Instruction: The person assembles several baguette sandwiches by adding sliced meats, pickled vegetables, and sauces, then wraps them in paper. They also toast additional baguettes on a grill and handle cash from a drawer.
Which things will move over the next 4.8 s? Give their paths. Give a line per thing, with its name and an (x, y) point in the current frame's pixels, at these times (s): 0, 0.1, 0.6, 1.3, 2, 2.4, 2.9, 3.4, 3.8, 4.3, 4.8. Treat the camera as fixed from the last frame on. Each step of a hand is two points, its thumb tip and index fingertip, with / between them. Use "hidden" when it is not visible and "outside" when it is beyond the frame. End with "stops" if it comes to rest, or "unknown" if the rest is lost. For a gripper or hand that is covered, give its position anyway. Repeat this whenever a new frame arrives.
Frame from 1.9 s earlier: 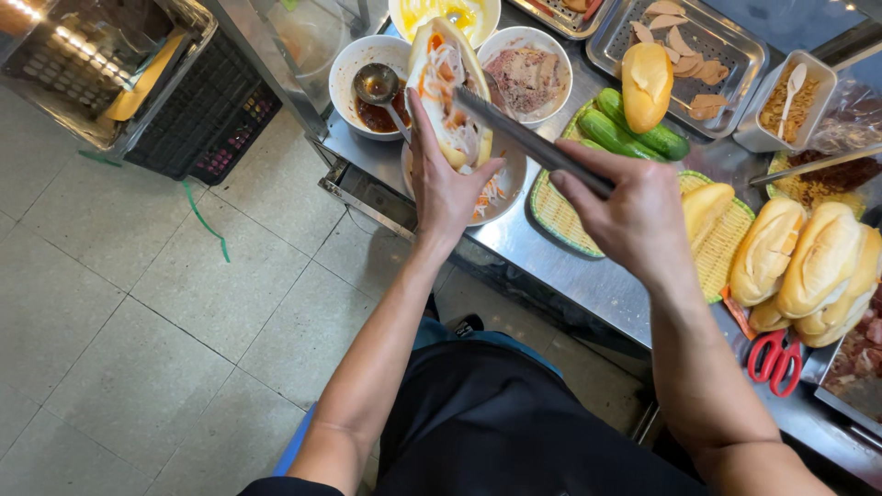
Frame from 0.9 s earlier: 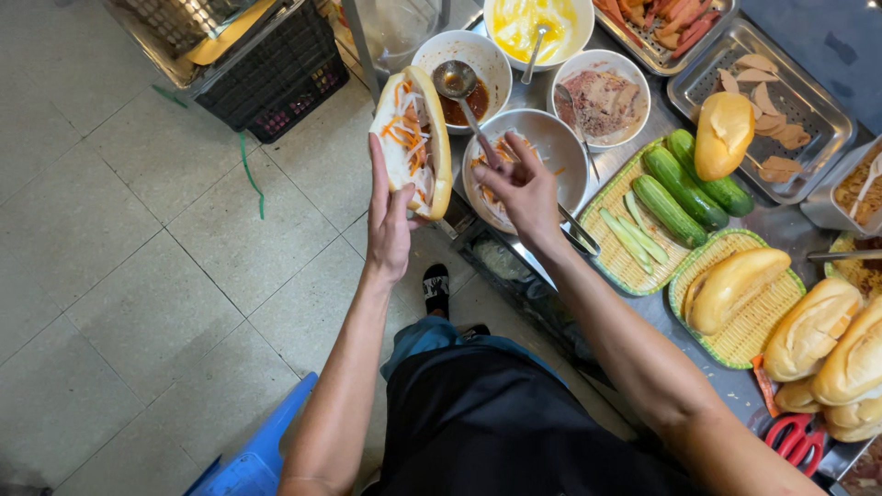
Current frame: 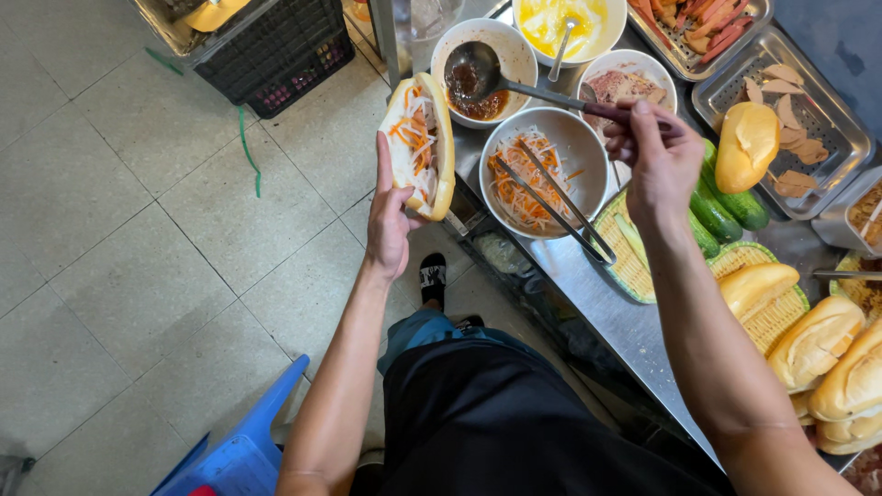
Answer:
filled baguette sandwich with pickled vegetables: (419, 146) (429, 135) (484, 109) (468, 95) (441, 132) (492, 118) (521, 137) outside (756, 363) (797, 374) (867, 410)
golden baguette sandwich roll: (746, 145) (746, 145) (746, 145) (746, 145) (746, 145) (746, 145) (746, 145) (746, 145) (677, 148) (668, 143) (660, 224)
metal ladle with brown handle: (551, 96) (565, 89) (589, 110) (631, 65) (559, 97) (577, 82) (550, 111) (525, 139) stops
left hand: (407, 191)/(380, 131) (418, 178)/(388, 122) (462, 138)/(427, 70) (450, 156)/(411, 82) (428, 172)/(397, 113) (462, 164)/(434, 94) (453, 176)/(437, 104) (670, 290)/(677, 217) (681, 177)/(672, 114) (657, 142)/(646, 110) (599, 243)/(617, 192)
right hand: (641, 105)/(620, 105) (675, 103)/(651, 102) (726, 161)/(701, 150) (715, 130)/(695, 113) (648, 134)/(630, 125) (659, 149)/(647, 129) (538, 149)/(534, 130) (619, 263)/(725, 248) (651, 339)/(702, 355) (662, 322)/(712, 327) (647, 248)/(692, 208)

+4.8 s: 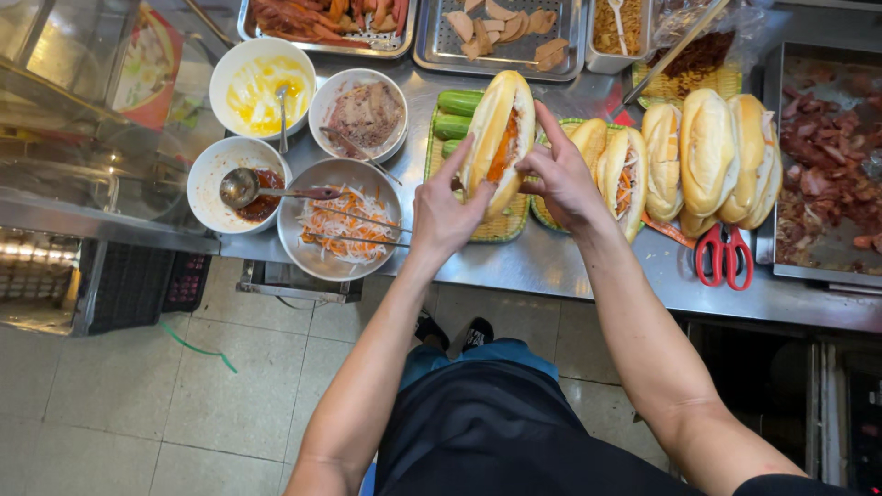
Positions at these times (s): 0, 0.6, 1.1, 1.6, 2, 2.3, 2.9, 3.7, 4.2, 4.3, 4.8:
golden baguette sandwich roll: (499, 142) (324, 170) (379, 149) (442, 144) (480, 144) (487, 146) (509, 124) (451, 119) (460, 113) (459, 113) (473, 102)
metal tongs: (358, 229) (358, 229) (493, 167) (588, 184) (603, 206) (584, 215) (574, 189) (557, 74) (541, 61) (529, 61) (537, 102)
cucumber slice: hidden hidden hidden (533, 155) (548, 170) (553, 171) (511, 125) (451, 123) (464, 129) (464, 129) (479, 128)
pale slice of pork roll: hidden hidden hidden hidden hidden hidden hidden (477, 37) (477, 37) (482, 42) (467, 84)
left hand: (485, 189)/(466, 141) (365, 215)/(299, 169) (415, 194)/(356, 137) (474, 187)/(420, 126) (507, 190)/(455, 123) (512, 194)/(459, 124) (540, 183)/(472, 113) (482, 167)/(410, 110) (492, 168)/(420, 105) (491, 168)/(420, 108) (507, 150)/(434, 92)
right hand: (523, 161)/(533, 103) (408, 186)/(398, 150) (545, 184)/(547, 154) (621, 197)/(621, 184) (625, 221)/(638, 206) (610, 239)/(624, 216) (594, 223)/(607, 203) (569, 111)/(577, 95) (560, 102)/(563, 80) (550, 97)/(553, 73) (566, 148)/(563, 135)

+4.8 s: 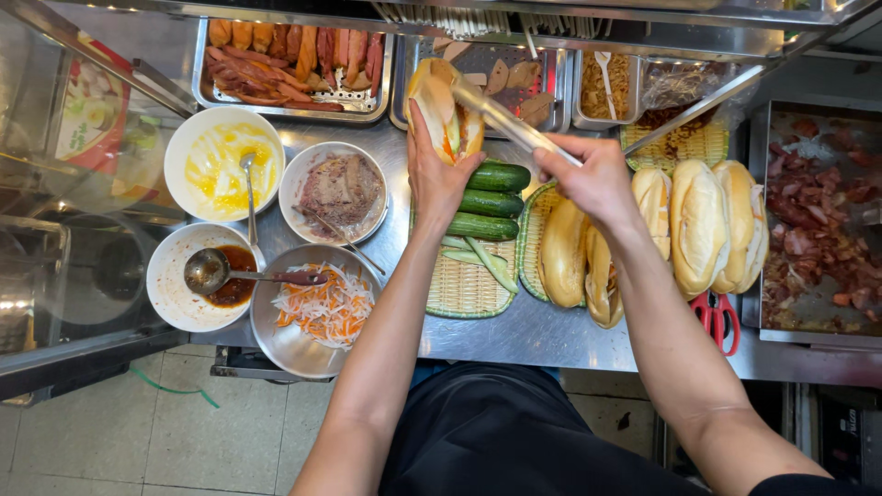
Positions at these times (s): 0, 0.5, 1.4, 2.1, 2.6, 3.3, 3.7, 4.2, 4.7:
golden baguette sandwich roll: (445, 113) (432, 116) (322, 108) (369, 103) (249, 172) (264, 216) (318, 184) (310, 180) (299, 196)
metal tongs: (513, 127) (544, 94) (426, 39) (383, 145) (419, 238) (325, 283) (271, 281) (306, 324) (398, 236)
slice of pork roll: (433, 83) (427, 81) (293, 70) (348, 62) hidden hidden hidden hidden hidden
pale slice of pork roll: (438, 99) (430, 119) (315, 106) (272, 141) (239, 168) (258, 226) hidden hidden hidden
red sausage strip: hidden hidden hidden (354, 116) (235, 177) (261, 229) (319, 201) (305, 192) (289, 203)
left hand: (482, 157)/(404, 97) (472, 161)/(392, 106) (387, 140)/(270, 121) (425, 152)/(318, 107) (323, 192)/(191, 186) (340, 237)/(218, 239) (397, 217)/(272, 205) (359, 212)/(266, 196) (318, 231)/(259, 205)
right hand: (542, 156)/(539, 141) (556, 117)/(559, 95) (454, 61)/(464, 40) (458, 166)/(461, 136) (504, 221)/(500, 185) (454, 196)/(441, 163) (411, 211)/(395, 173) (455, 240)/(444, 201) (463, 209)/(456, 184)

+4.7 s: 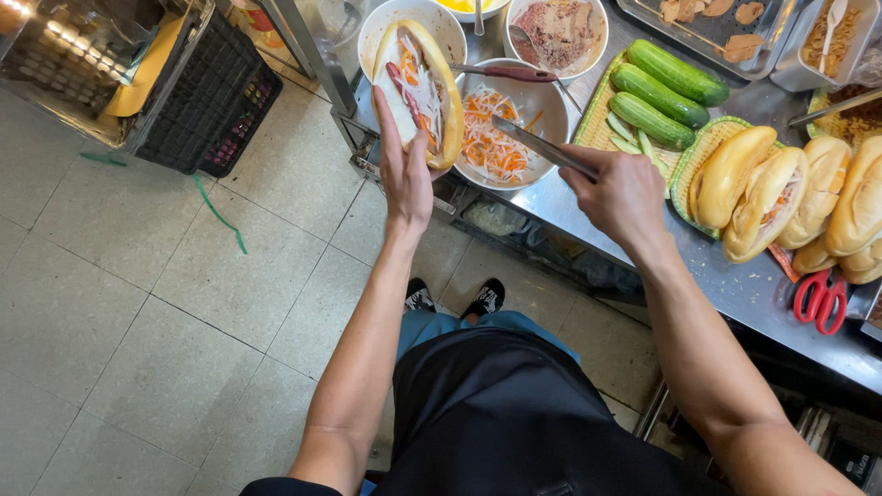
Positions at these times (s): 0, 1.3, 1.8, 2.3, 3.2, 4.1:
golden baguette sandwich roll: (418, 94) (384, 129) (387, 145) (395, 132) (433, 88) (395, 138)
metal tongs: (546, 149) (507, 149) stops
metal ladle with brown handle: (469, 69) (464, 63) (482, 55) (515, 56) (532, 44) (500, 73)
red sausage strip: (405, 96) (376, 134) (378, 143) (388, 129) (417, 78) (384, 132)
left hand: (420, 136)/(375, 87) (378, 176)/(342, 120) (379, 190)/(350, 135) (392, 173)/(358, 118) (429, 151)/(388, 73) (394, 184)/(359, 125)
right hand: (560, 173)/(563, 148) (518, 56)/(514, 62) (520, 75)/(513, 63) (598, 59)/(581, 62) (621, 124)/(614, 105) (566, 83)/(552, 81)

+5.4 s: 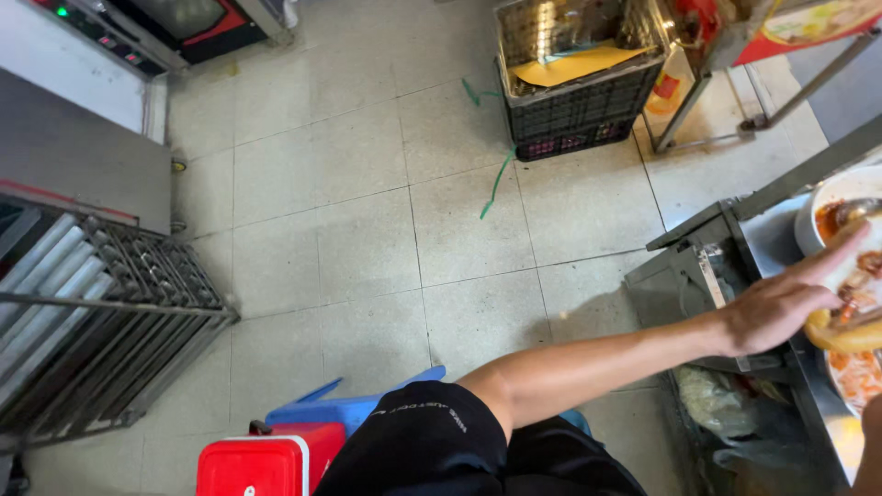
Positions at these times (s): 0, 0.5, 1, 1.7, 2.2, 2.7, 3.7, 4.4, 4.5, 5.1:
golden baguette sandwich roll: (854, 285) outside outside outside outside outside stops
right hand: (865, 318)/(865, 305) (861, 305)/(861, 287) outside outside outside outside outside outside outside (829, 295)/(850, 283)

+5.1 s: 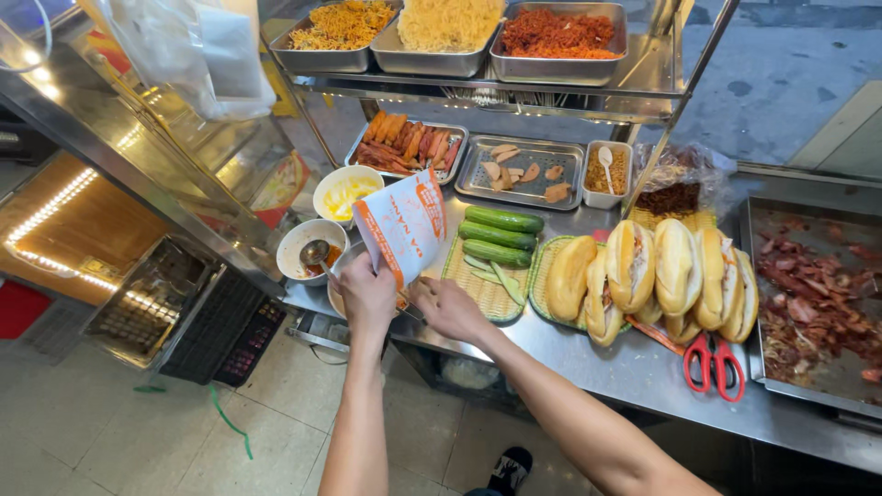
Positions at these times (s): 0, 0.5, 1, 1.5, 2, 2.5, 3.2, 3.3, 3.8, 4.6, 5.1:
metal tongs: (411, 306) (404, 276) (535, 265) (519, 271) (472, 302) stops
white and orange paper bag: (402, 227) (363, 214) (485, 264) (458, 277) stops
metal cash drawer: (320, 331) (320, 331) (320, 331) (336, 336) (380, 349) (388, 375) (382, 370) stops
stack of banknotes: hidden hidden hidden hidden hidden hidden (384, 359) (395, 365) (362, 392) (284, 418) (249, 419)
left hand: (388, 250)/(388, 260) (361, 251)/(360, 254) (500, 308)/(497, 276) (361, 341)/(350, 344) (389, 366)/(390, 366) (386, 428)/(395, 422) (404, 371)/(416, 362) (405, 373)/(419, 362) (359, 409)/(382, 401) (284, 455)/(296, 420) (260, 456)/(269, 422)
right hand: (417, 293)/(424, 277) (430, 283)/(427, 277) (537, 284)/(553, 267) (537, 287)/(554, 264) (480, 354)/(480, 362) (445, 353)/(444, 341) (390, 412)/(388, 374) (396, 399)/(399, 371) (403, 329)/(393, 322) (290, 368)/(305, 374) (237, 383)/(255, 373)

